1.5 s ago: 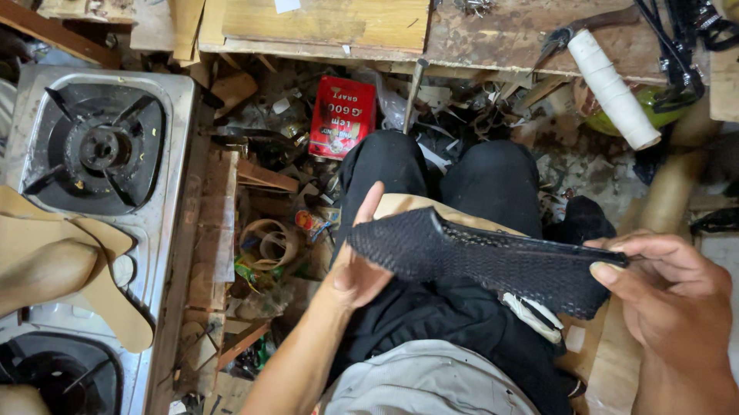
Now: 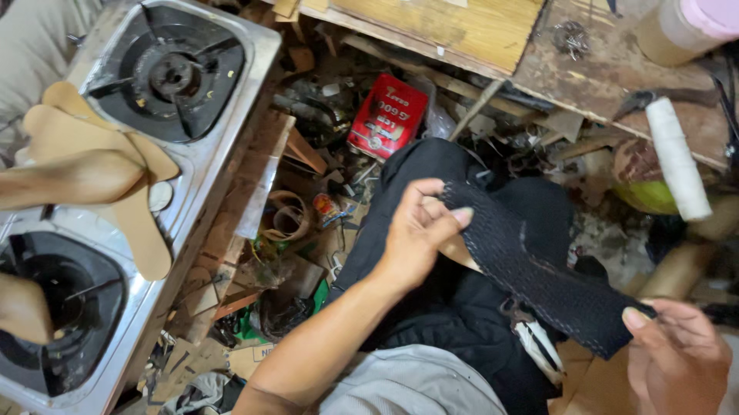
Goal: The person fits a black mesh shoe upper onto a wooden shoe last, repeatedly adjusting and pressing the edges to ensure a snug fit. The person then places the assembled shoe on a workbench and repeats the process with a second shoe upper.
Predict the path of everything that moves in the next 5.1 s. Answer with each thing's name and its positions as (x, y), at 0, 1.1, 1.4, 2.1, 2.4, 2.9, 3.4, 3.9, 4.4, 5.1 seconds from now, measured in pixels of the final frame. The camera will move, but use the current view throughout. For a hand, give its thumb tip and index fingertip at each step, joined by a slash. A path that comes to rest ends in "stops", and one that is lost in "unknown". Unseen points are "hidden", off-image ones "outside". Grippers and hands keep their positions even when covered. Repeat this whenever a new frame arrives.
black mesh shoe upper: (533, 272) (452, 246) (446, 246) (454, 252) (456, 255) (463, 260) (470, 264) (470, 259) (456, 252) (447, 239)
wooden shoe last with insole: (460, 250) (486, 258) (478, 259) (486, 265) (488, 271) (496, 277) (504, 281) (501, 275) (486, 266) (456, 255)
left hand: (464, 214)/(449, 190) (397, 205)/(396, 210) (396, 196)/(388, 204) (401, 198)/(395, 204) (401, 209)/(396, 211) (405, 216)/(400, 219) (414, 218)/(415, 223) (410, 214)/(408, 213) (402, 216)/(399, 209) (377, 200)/(383, 201)
right hand: (631, 318)/(643, 313) (544, 303)/(564, 293) (526, 298)/(548, 289) (531, 305)/(555, 295) (537, 311)/(557, 301) (541, 315)/(561, 304) (544, 314)/(566, 302) (538, 310)/(563, 297) (530, 302)/(557, 293) (512, 309)/(537, 287)

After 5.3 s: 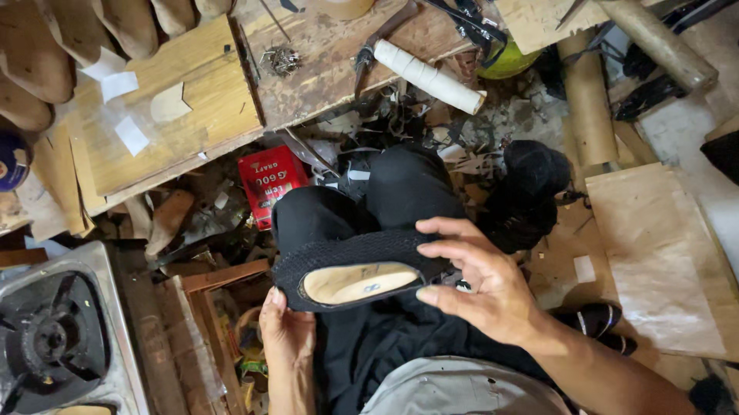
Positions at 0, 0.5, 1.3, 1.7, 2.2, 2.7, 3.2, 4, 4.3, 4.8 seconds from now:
black mesh shoe upper: (352, 263) (355, 266) (359, 271) (365, 266) (375, 255) (383, 283) (431, 344) (406, 265) (415, 265) (414, 272)
wooden shoe last with insole: (358, 281) (364, 296) (366, 298) (384, 285) (405, 260) (395, 285) (407, 331) (419, 309) (424, 312) (427, 311)
left hand: (275, 287)/(288, 269) (277, 295)/(287, 273) (279, 291)/(297, 267) (285, 291)/(295, 279) (300, 275)/(308, 270) (300, 271)/(312, 260) (353, 276)/(371, 276) (411, 312)/(398, 225) (431, 296)/(420, 234) (437, 295)/(422, 239)
right hand: (427, 301)/(421, 254) (432, 301)/(426, 265) (439, 317)/(434, 286) (458, 293)/(456, 266) (489, 264)/(487, 241) (497, 330)/(476, 256) (494, 401)/(457, 375) (408, 295)/(401, 206) (435, 282)/(431, 214) (453, 270)/(433, 249)

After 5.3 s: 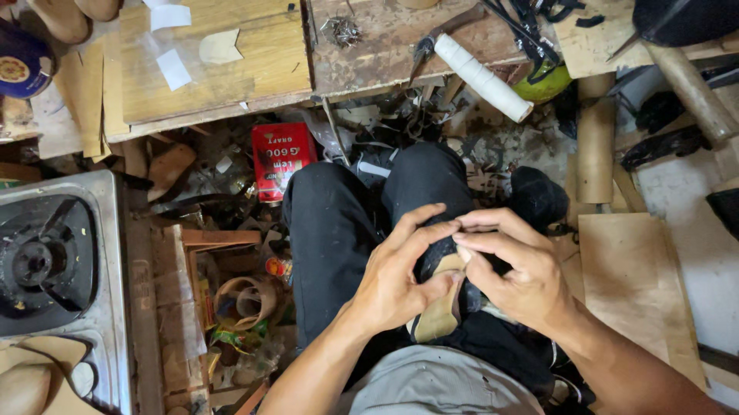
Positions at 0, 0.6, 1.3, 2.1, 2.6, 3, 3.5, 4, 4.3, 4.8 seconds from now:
black mesh shoe upper: (439, 265) (369, 257) (391, 282) (422, 271) (416, 269) (419, 267) (418, 269) (419, 274) stops
wooden shoe last with insole: (440, 302) (401, 227) (425, 282) (437, 321) (431, 319) (427, 303) (427, 307) (434, 330) (434, 337) (437, 349)
left hand: (455, 278)/(452, 223) (471, 284)/(512, 256) (351, 271)/(350, 251) (392, 266)/(393, 242) (383, 245)/(379, 254) (382, 233)/(379, 243) (382, 236)/(381, 247) (377, 259)/(374, 267) (379, 263)/(375, 271) (380, 268)/(377, 272)
right hand: (467, 255)/(462, 238) (480, 277)/(474, 232) (466, 320)/(472, 287) (456, 244)/(461, 239) (448, 242)/(455, 243) (441, 232)/(451, 231) (440, 232)/(448, 232) (448, 245)/(453, 242) (454, 250)/(459, 250) (453, 258)/(454, 255)

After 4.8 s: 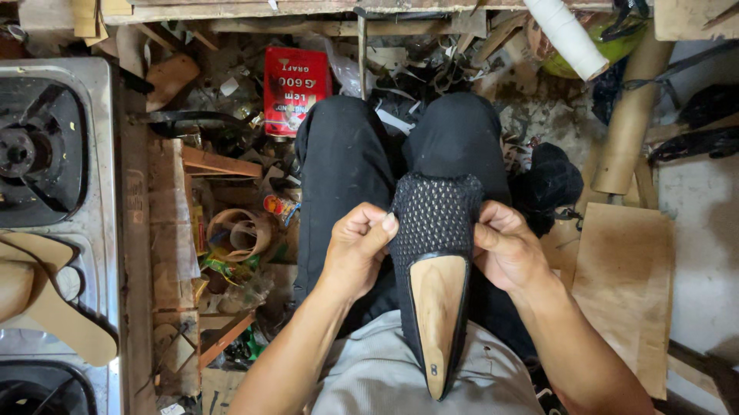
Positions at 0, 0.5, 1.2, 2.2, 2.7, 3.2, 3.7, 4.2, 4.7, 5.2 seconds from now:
black mesh shoe upper: (435, 236) (441, 251) (340, 186) (337, 192) (376, 172) (413, 196) (486, 171) (486, 201) (501, 79) (422, 108)
wooden shoe last with insole: (438, 309) (438, 327) (358, 204) (349, 172) (412, 191) (449, 191) (420, 196) (368, 233) (393, 205) (416, 181)
left hand: (391, 220)/(387, 225) (394, 232)/(439, 226) (287, 163)/(354, 151) (275, 170)/(321, 144) (339, 176)/(331, 146) (342, 177)/(339, 152) (352, 174)/(347, 154) (333, 182)/(332, 160) (335, 172)/(330, 167) (378, 145)/(397, 93)
right hand: (471, 222)/(472, 219) (480, 248)/(423, 211) (439, 224)/(430, 214) (377, 250)/(411, 189) (454, 238)/(466, 203) (499, 225)/(495, 198) (569, 196)/(548, 173) (565, 174)/(541, 157) (607, 117)/(606, 43) (550, 101)/(513, 89)

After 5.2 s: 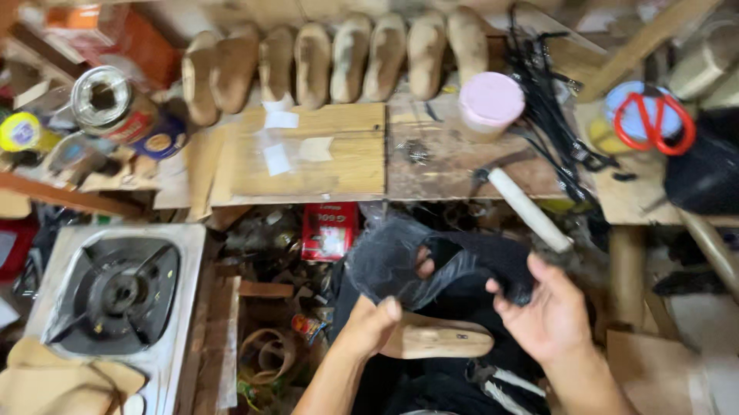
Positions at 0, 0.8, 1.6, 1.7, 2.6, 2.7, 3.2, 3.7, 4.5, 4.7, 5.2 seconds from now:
black mesh shoe upper: (433, 263) (424, 275) (472, 214) (472, 213) (421, 280) (420, 283) (416, 297) (423, 299) (268, 125) (263, 134) (263, 134)
wooden shoe last with insole: (436, 340) (436, 340) (436, 340) (436, 340) (436, 340) (436, 340) (436, 340) (436, 340) (406, 326) (423, 316) (409, 307)
pink plastic lid: (492, 98) (492, 98) (513, 80) (536, 74) (527, 87) (525, 89) (519, 98) stops
left hand: (399, 300)/(413, 253) (420, 250)/(416, 251) (507, 163)/(491, 148) (503, 162)/(489, 150) (416, 228)/(422, 228) (416, 230)/(425, 226) (409, 243)/(420, 233) (418, 249)/(429, 239) (233, 120)/(188, 83) (292, 243)/(277, 203) (424, 309)/(402, 272)
right hand: (535, 257)/(505, 245) (489, 147)/(502, 117) (481, 29)/(486, 40) outside/(508, 41) (449, 143)/(469, 102) (454, 145)/(471, 111) (464, 233)/(439, 222) (461, 228)/(438, 229) (439, 335)/(429, 304) (452, 309)/(444, 276) (460, 284)/(454, 258)

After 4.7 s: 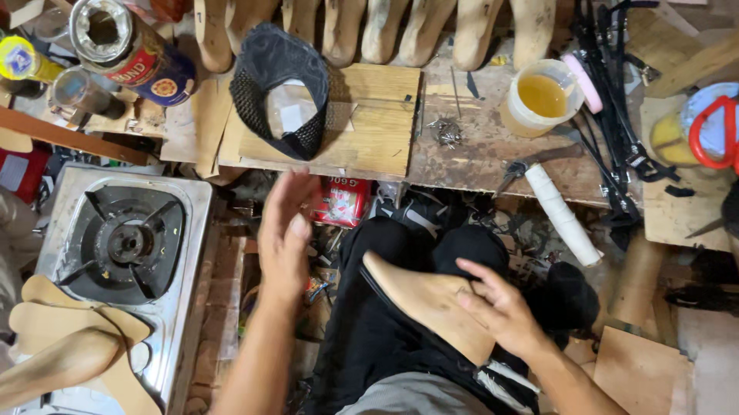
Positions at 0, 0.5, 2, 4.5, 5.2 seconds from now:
wooden shoe last with insole: (430, 305) (418, 306) (442, 329) outside outside
second wooden shoe last with insole: hidden hidden hidden outside (317, 110)
left hand: (303, 220)/(290, 171) (431, 299)/(414, 256) (452, 310)/(433, 263) outside unknown
right hand: (458, 297)/(455, 261) (473, 279)/(470, 247) (440, 294)/(440, 265) (493, 293)/(506, 270) (472, 335)/(477, 305)

